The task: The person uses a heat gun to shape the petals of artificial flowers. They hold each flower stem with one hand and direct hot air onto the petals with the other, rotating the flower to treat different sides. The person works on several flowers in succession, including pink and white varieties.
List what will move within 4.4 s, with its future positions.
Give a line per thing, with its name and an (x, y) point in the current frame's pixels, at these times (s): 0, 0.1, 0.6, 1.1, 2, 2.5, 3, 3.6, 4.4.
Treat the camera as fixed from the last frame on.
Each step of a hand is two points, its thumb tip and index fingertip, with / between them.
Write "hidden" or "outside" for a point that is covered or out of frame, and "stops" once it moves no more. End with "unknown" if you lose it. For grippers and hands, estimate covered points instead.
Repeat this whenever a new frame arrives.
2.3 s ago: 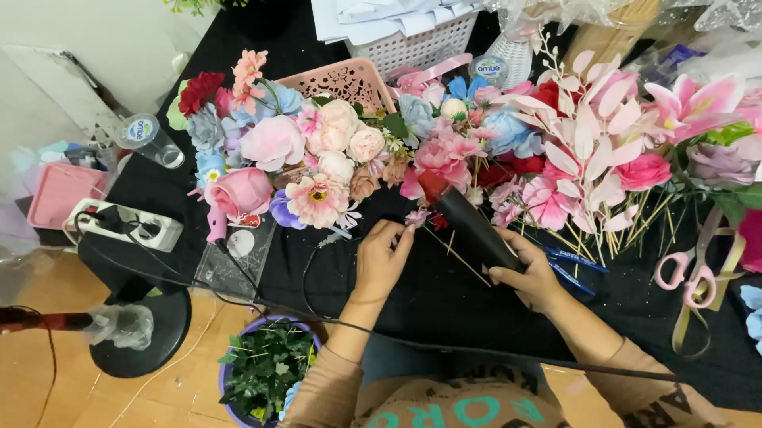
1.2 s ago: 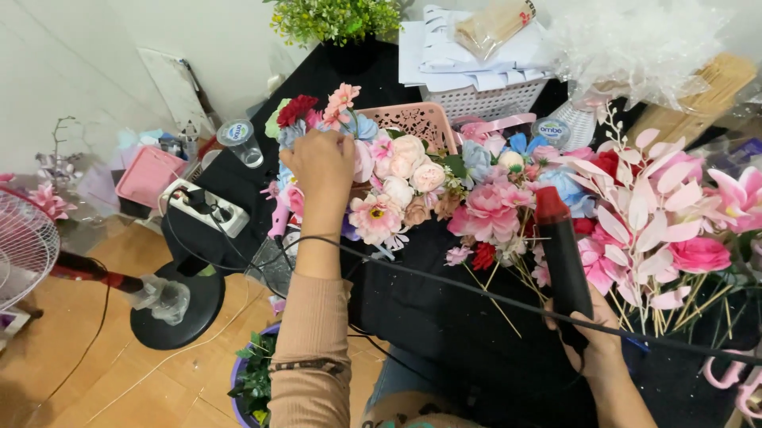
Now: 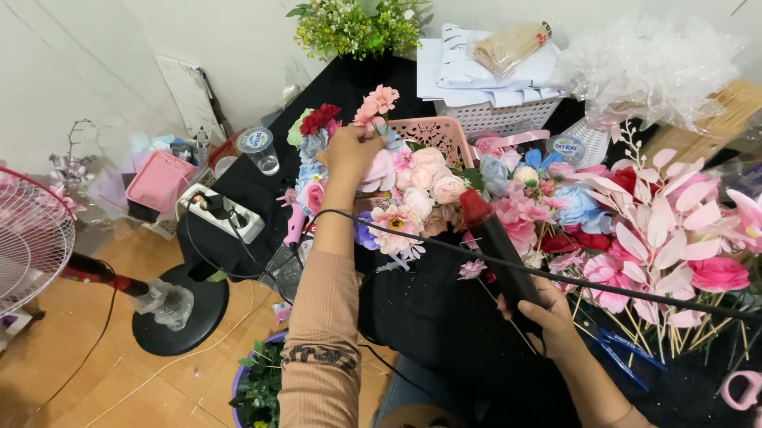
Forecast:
black heat gun with red nozzle: (502, 259) (504, 260) (528, 253) (606, 269) (589, 314) (550, 311) (551, 314) (558, 305) (559, 314)
peach-pink daisy sprig: (376, 107) (370, 98) (367, 60) (503, 220) (500, 232) (502, 230) (503, 227) (500, 230) (497, 233)
left hand: (386, 139)/(375, 152) (384, 131)/(377, 143) (420, 95)/(424, 89) (494, 247)/(497, 233) (485, 260)/(488, 251) (487, 262)/(486, 248) (486, 258)/(485, 256) (494, 258)/(489, 260) (495, 258)/(489, 254)
right hand: (520, 304)/(509, 274) (520, 303)/(505, 269) (541, 300)/(531, 260) (619, 328)/(637, 276) (616, 375)/(630, 326) (572, 363)/(584, 319) (579, 371)/(586, 325) (579, 362)/(591, 317) (584, 374)/(592, 325)

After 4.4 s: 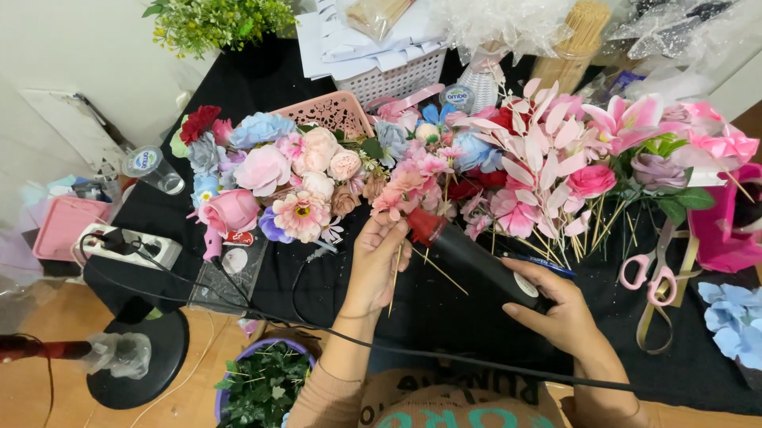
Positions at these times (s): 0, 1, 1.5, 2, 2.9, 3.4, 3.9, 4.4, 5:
black heat gun with red nozzle: (475, 259) (478, 271) (473, 262) (477, 273) (490, 283) (498, 275) (492, 269) (509, 265) (503, 277)
peach-pink daisy sprig: (400, 200) (401, 209) (402, 211) (402, 211) (409, 226) (412, 230) (416, 243) (419, 241) (421, 251)
left hand: (404, 225)/(398, 222) (401, 227)/(405, 220) (401, 234)/(407, 228) (402, 232)/(405, 221) (394, 239)/(398, 231) (395, 240)/(401, 233) (399, 249)/(410, 241) (404, 246)/(414, 243) (407, 251)/(416, 251)
right hand: (506, 307)/(504, 262) (509, 320)/(509, 276) (504, 311)/(505, 265) (508, 319)/(505, 274) (524, 332)/(522, 285) (531, 323)/(531, 277) (527, 317)/(524, 270) (546, 313)/(542, 266) (544, 321)/(532, 271)

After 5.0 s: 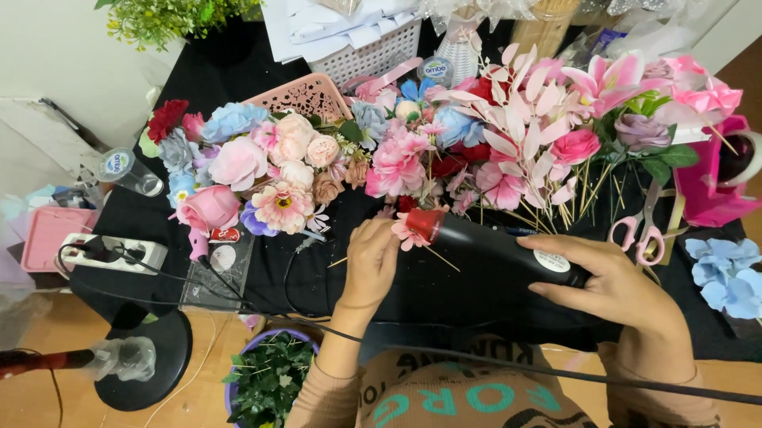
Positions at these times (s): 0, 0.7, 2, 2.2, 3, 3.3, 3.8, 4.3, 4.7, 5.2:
peach-pink daisy sprig: (410, 231) (408, 233) (410, 227) (408, 221) (405, 217) (403, 209) (398, 204) (401, 208) (404, 210) (406, 213)
left hand: (395, 232)/(404, 231) (396, 237)/(404, 231) (396, 231)/(402, 222) (391, 229)/(398, 222) (394, 229)/(396, 222) (391, 227)/(396, 225) (387, 222)/(390, 217) (390, 223)/(393, 215) (393, 223)/(396, 216) (393, 226)/(395, 222)
right hand: (536, 290)/(522, 242) (533, 290)/(517, 242) (540, 286)/(523, 240) (541, 286)/(524, 241) (539, 290)/(527, 241) (537, 293)/(525, 246) (530, 295)/(519, 250) (533, 304)/(520, 257) (533, 305)/(521, 258) (546, 301)/(537, 253)

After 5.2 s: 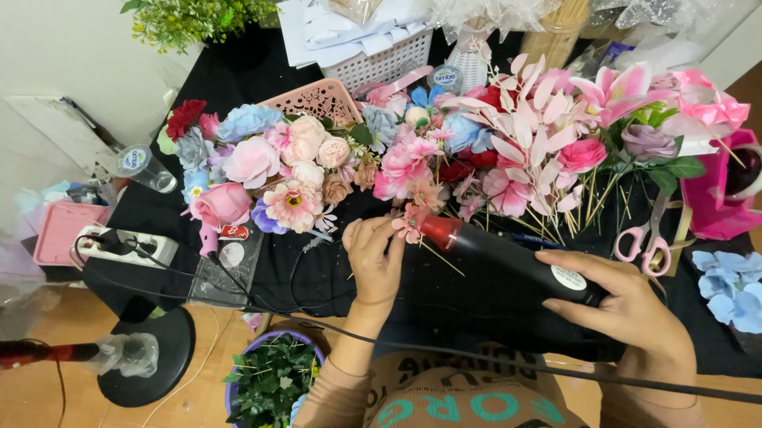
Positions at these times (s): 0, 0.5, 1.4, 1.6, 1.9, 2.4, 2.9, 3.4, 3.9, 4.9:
black heat gun with red nozzle: (508, 262) (510, 261) (507, 255) (512, 254) (512, 251) (512, 253) (509, 258) (502, 253) stops
peach-pink daisy sprig: (414, 215) (417, 221) (423, 227) (423, 225) (424, 225) (406, 210) (406, 213) (418, 223) (418, 229) (424, 235)
left hand: (401, 227)/(403, 223) (402, 231)/(407, 229) (407, 234)/(415, 232) (404, 232)/(414, 229) (407, 233)/(415, 229) (396, 224)/(398, 223) (396, 227)/(397, 222) (401, 229)/(408, 228) (398, 233)/(406, 235) (407, 233)/(418, 234)
right hand: (551, 306)/(543, 258) (553, 305)/(543, 258) (547, 301)/(536, 253) (554, 300)/(545, 253) (551, 299)/(543, 252) (554, 299)/(547, 253) (552, 303)/(544, 257) (544, 299)/(534, 251) (549, 289)/(536, 241) (547, 291)/(533, 243)

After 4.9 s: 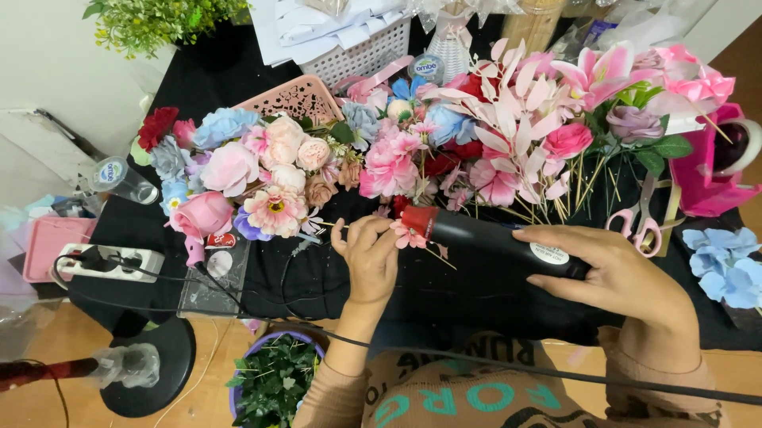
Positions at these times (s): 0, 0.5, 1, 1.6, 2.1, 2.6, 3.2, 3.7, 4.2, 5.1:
black heat gun with red nozzle: (492, 243) (502, 243) (492, 238) (487, 258) (501, 253) (501, 254) (494, 244) (498, 249) (495, 238) (484, 258)
peach-pink daisy sprig: (411, 233) (407, 231) (409, 232) (398, 215) (394, 216) (394, 217) (400, 224) (398, 231) (401, 230) (390, 219)
left hand: (394, 232)/(404, 233) (388, 231)/(393, 235) (390, 233)/(401, 228) (388, 227)/(388, 229) (382, 229)/(385, 232) (383, 228)/(384, 234) (386, 235)/(392, 233) (382, 237)/(389, 238) (383, 237)/(393, 235) (380, 231)/(383, 232)
right hand: (536, 284)/(519, 237) (549, 286)/(530, 237) (538, 278)/(521, 233) (534, 297)/(514, 251) (550, 295)/(530, 248) (548, 297)/(530, 247) (539, 287)/(521, 242) (545, 291)/(528, 244) (541, 281)/(527, 233) (531, 298)/(511, 255)

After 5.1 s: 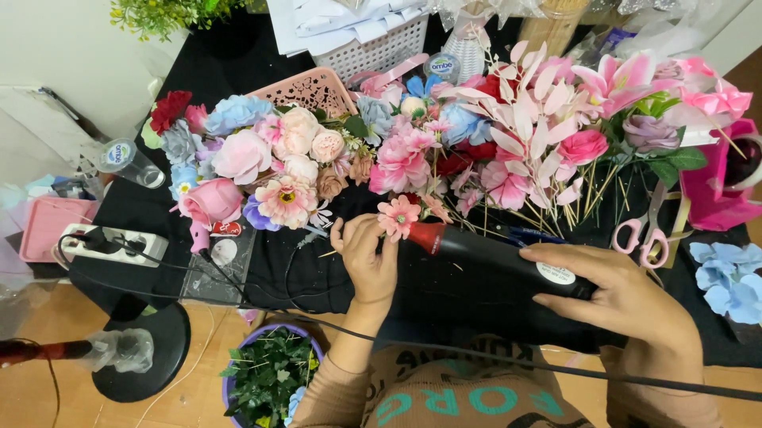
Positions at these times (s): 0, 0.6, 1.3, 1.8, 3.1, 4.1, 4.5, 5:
black heat gun with red nozzle: (498, 259) (513, 256) (506, 263) (513, 247) (514, 269) (505, 265) (497, 253) (513, 244)
left hand: (393, 226)/(395, 228) (392, 226)/(392, 231) (396, 225)/(396, 228) (392, 229)/(400, 229) (401, 228)/(400, 233) (390, 224)/(386, 222) (390, 223)/(385, 213) (395, 231)/(389, 222)
right hand: (543, 301)/(526, 257) (560, 302)/(545, 250) (554, 306)/(537, 257) (558, 292)/(543, 241) (564, 311)/(546, 259) (549, 307)/(534, 260) (536, 295)/(529, 250) (552, 289)/(548, 244)

